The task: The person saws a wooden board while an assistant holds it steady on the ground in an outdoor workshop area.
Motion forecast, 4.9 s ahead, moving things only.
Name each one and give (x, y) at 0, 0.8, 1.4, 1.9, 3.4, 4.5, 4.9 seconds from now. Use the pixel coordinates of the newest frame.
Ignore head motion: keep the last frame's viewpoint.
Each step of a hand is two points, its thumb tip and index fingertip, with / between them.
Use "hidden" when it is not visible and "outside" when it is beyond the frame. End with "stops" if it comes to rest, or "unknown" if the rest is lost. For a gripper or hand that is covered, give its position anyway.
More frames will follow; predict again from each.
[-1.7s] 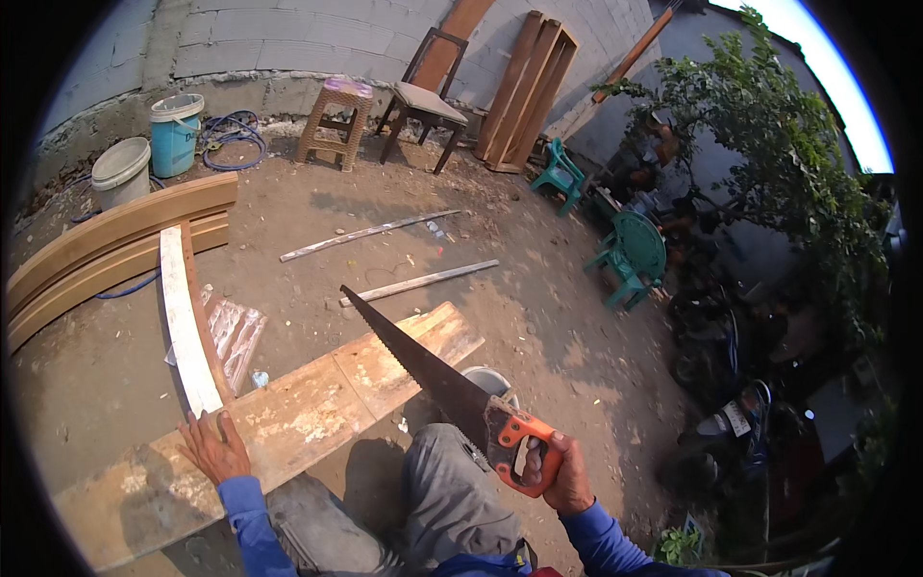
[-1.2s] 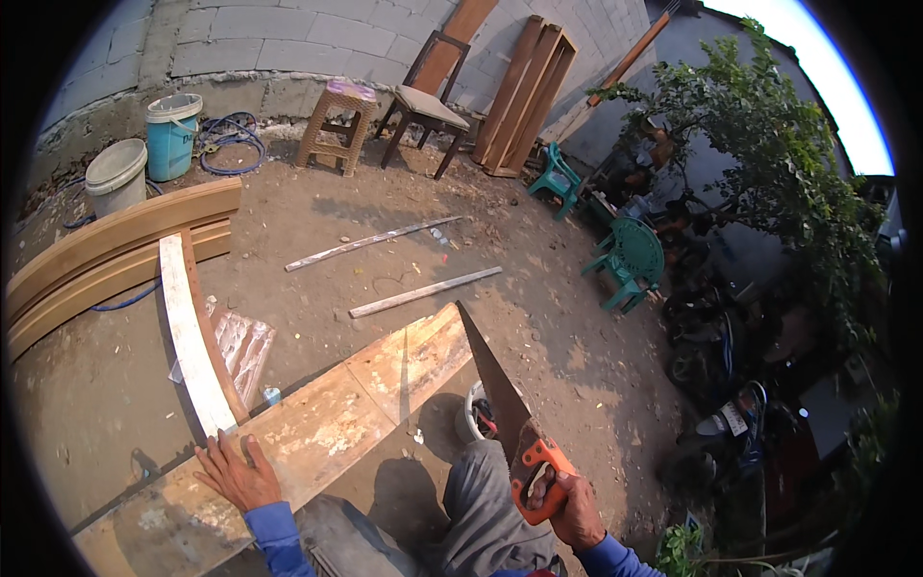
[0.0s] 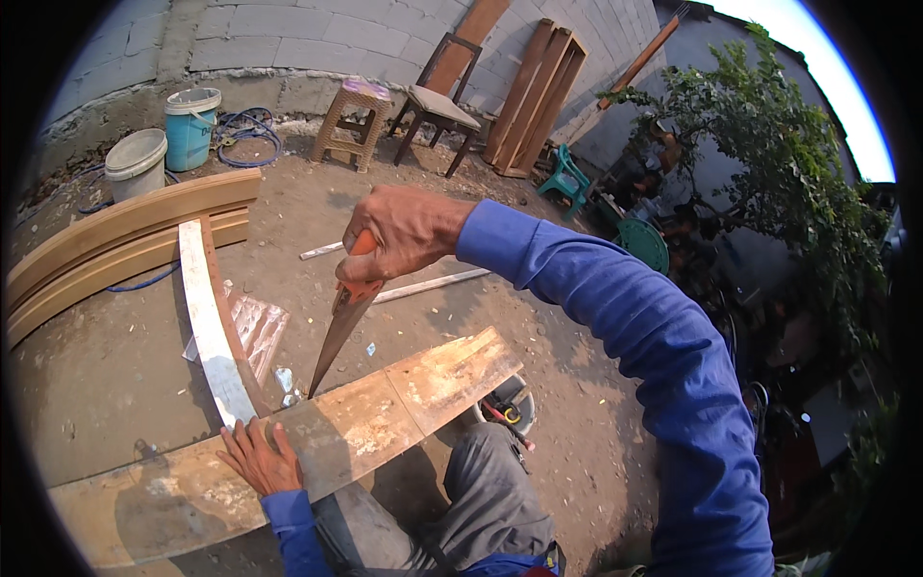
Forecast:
hand saw with orange handle: (346, 310) (362, 289) (355, 309) (409, 322) (488, 409) (456, 430) (452, 433)
left hand: (276, 427)/(253, 420) (293, 434)/(270, 426) (267, 440)/(248, 432) (281, 432)/(263, 425) (265, 406)/(240, 402) stops
right hand: (348, 274)/(365, 255) (367, 252)/(387, 232) (358, 284)/(381, 272) (463, 304)/(469, 312) (554, 436)/(540, 450) (509, 485)/(479, 481) (517, 465)/(488, 460)

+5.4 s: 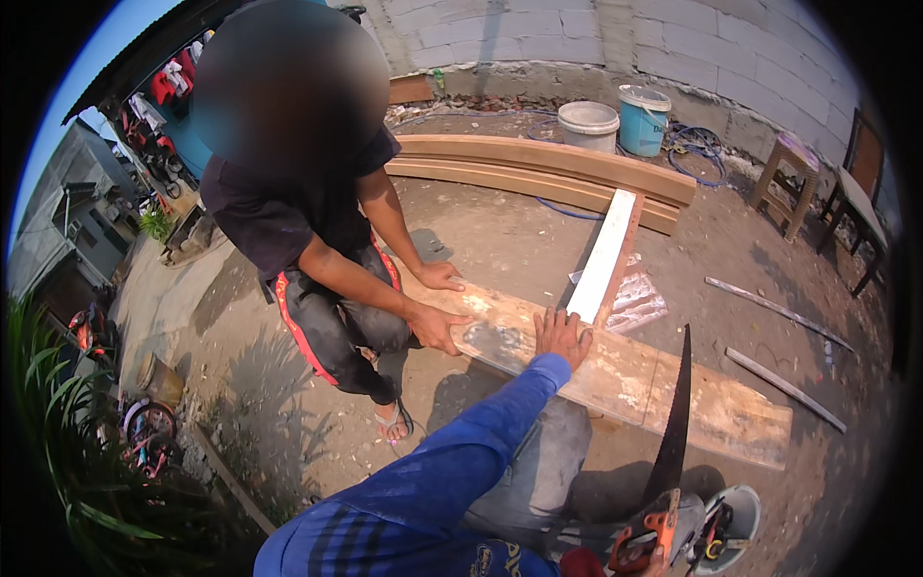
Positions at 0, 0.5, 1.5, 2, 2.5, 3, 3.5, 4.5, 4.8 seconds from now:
hand saw with orange handle: (665, 473) (663, 476) (675, 455) (667, 473) (667, 470) (689, 424) (670, 476) (650, 503) (660, 464)
left hand: (588, 334)/(575, 317) (587, 332)/(574, 316) (580, 321)/(566, 306) (577, 328)/(564, 313) (646, 342)/(632, 319) (667, 356)/(649, 350) (670, 358)/(652, 350) (666, 356)/(647, 353) (661, 356)/(643, 354)
right hand: (660, 546)/(652, 524) (657, 551)/(643, 533) (652, 536)/(646, 528) (639, 535)/(634, 536) (629, 533)/(632, 537) (675, 471)/(672, 480) (648, 527)/(647, 531) (622, 558)/(624, 556) (630, 528)/(633, 524)

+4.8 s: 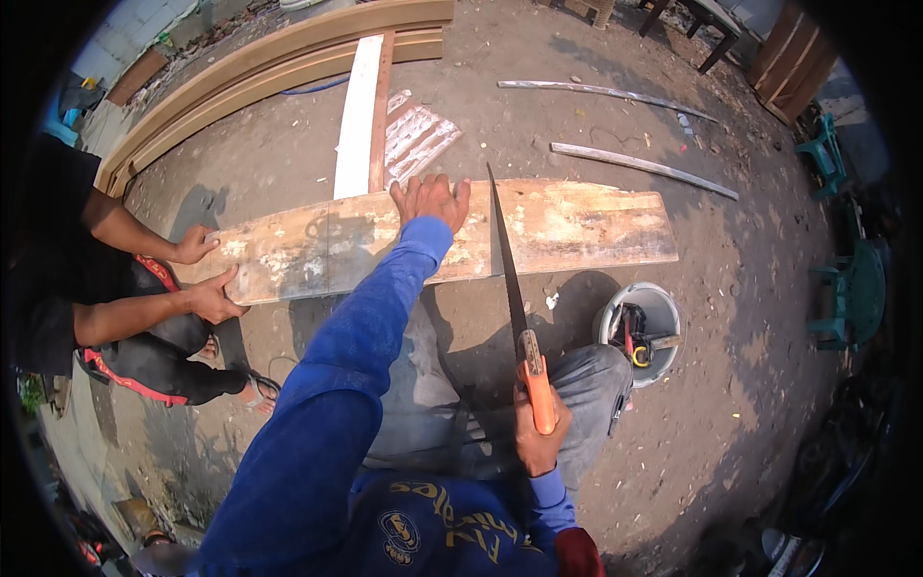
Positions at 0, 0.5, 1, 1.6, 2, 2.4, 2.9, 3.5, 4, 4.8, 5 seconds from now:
hand saw with orange handle: (518, 310) (517, 304) (513, 306) (514, 350) (504, 299) (513, 237) (515, 256) (522, 305) (511, 209) (503, 201) (515, 214)
right hand: (522, 394)/(524, 389) (522, 388)/(525, 381) (517, 384)/(518, 376) (510, 434)/(512, 425) (504, 379)/(506, 370) (517, 317)/(516, 318) (519, 335)/(519, 327) (529, 385)/(528, 369) (525, 259)/(520, 255) (516, 251)/(517, 245) (520, 265)/(521, 261)

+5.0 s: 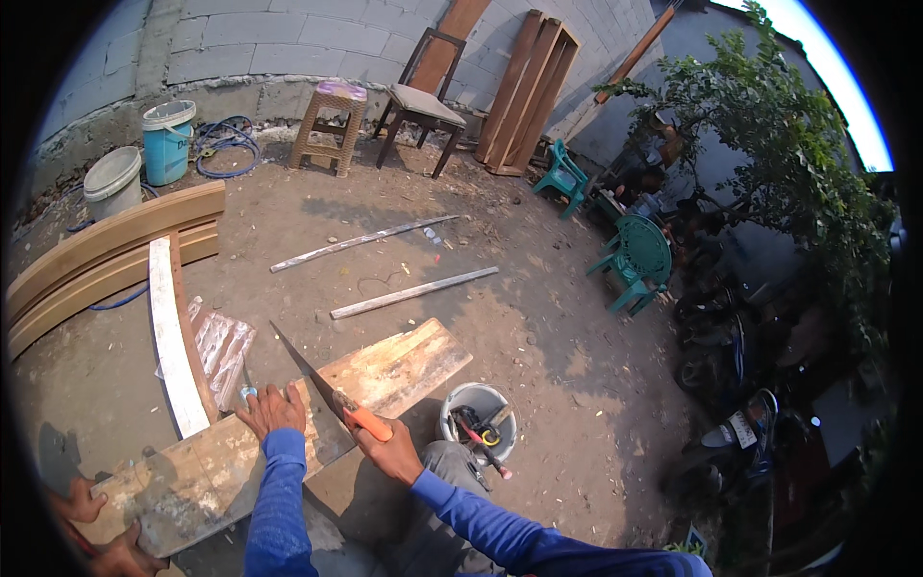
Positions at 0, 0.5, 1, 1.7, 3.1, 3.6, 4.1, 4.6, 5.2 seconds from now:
hand saw with orange handle: (332, 392) (329, 387) (324, 392) (349, 410) (392, 470) (391, 469) (329, 414) (338, 403) (334, 405)
left hand: (286, 383)/(274, 394) (285, 381)/(273, 391) (281, 383)/(266, 393) (282, 377)/(267, 390) (286, 377)/(269, 388) (284, 378)/(270, 391) (269, 385)/(250, 377) (313, 453)/(295, 444) (295, 383)/(272, 370)
right hand: (356, 429)/(354, 426) (359, 424)/(356, 426) (352, 428)/(349, 424) (382, 457)/(385, 463) (442, 522)/(429, 506) (439, 518)/(427, 504) (362, 456)/(354, 451) (361, 448)/(356, 448) (370, 446)/(365, 447)

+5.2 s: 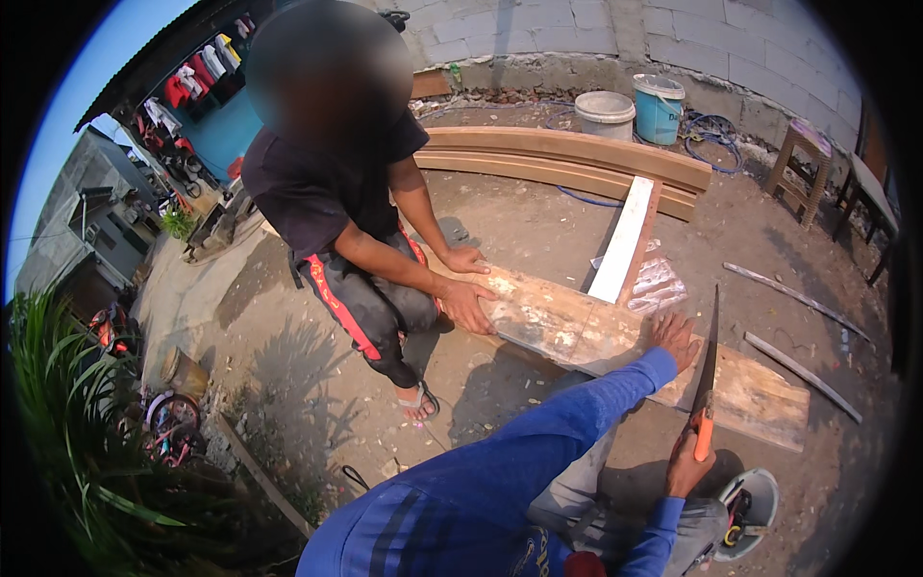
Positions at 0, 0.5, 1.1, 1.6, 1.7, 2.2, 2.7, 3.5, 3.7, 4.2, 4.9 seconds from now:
hand saw with orange handle: (707, 382) (706, 401) (707, 389) (714, 385) (702, 410) (714, 393) (709, 396) (660, 499) (714, 394) (703, 397) (672, 472)
left hand: (697, 346)/(690, 324) (696, 354)/(686, 333) (693, 353)/(682, 334) (693, 352)/(683, 333) (696, 355)/(685, 337) (694, 352)/(683, 335) (694, 352)/(681, 336) (687, 350)/(675, 332) (695, 354)/(683, 337) (691, 348)/(681, 330) (688, 354)/(675, 337)
right hand: (693, 433)/(689, 432) (687, 460)/(685, 454) (692, 453)/(690, 449) (701, 444)/(698, 443) (690, 473)/(690, 470) (696, 447)/(691, 450) (687, 458)/(684, 459) (631, 552)/(641, 539) (687, 451)/(683, 456) (678, 451)/(674, 451) (640, 534)/(649, 523)

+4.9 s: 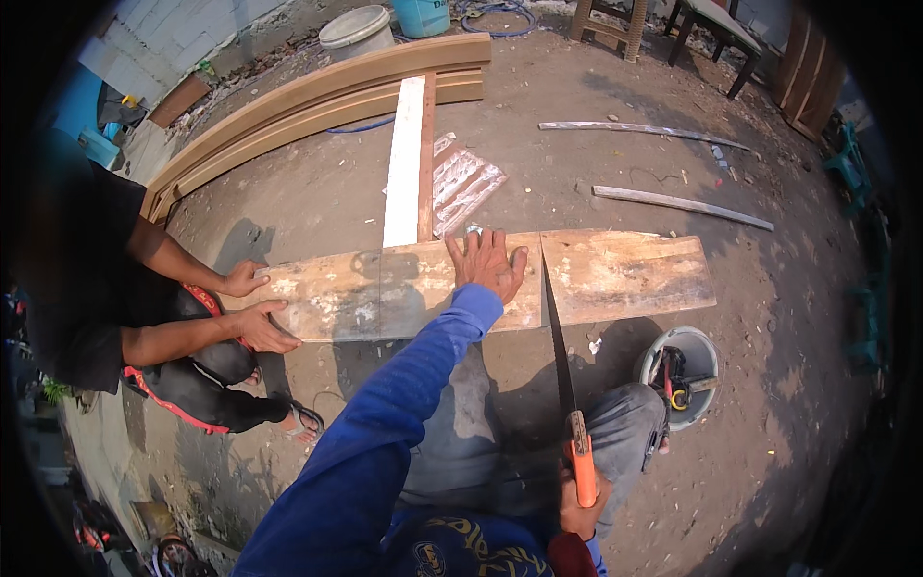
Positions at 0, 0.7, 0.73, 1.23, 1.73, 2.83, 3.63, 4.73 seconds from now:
hand saw with orange handle: (567, 387) (569, 348) (571, 316) (567, 348) (560, 339) (566, 284) (575, 419) (580, 345)
right hand: (567, 464)/(570, 448) (575, 412)/(575, 408) (578, 378)/(577, 380) (561, 413)/(561, 407) (564, 409)/(564, 406) (572, 355)/(574, 364) (573, 481)/(579, 458) (586, 402)/(582, 399)

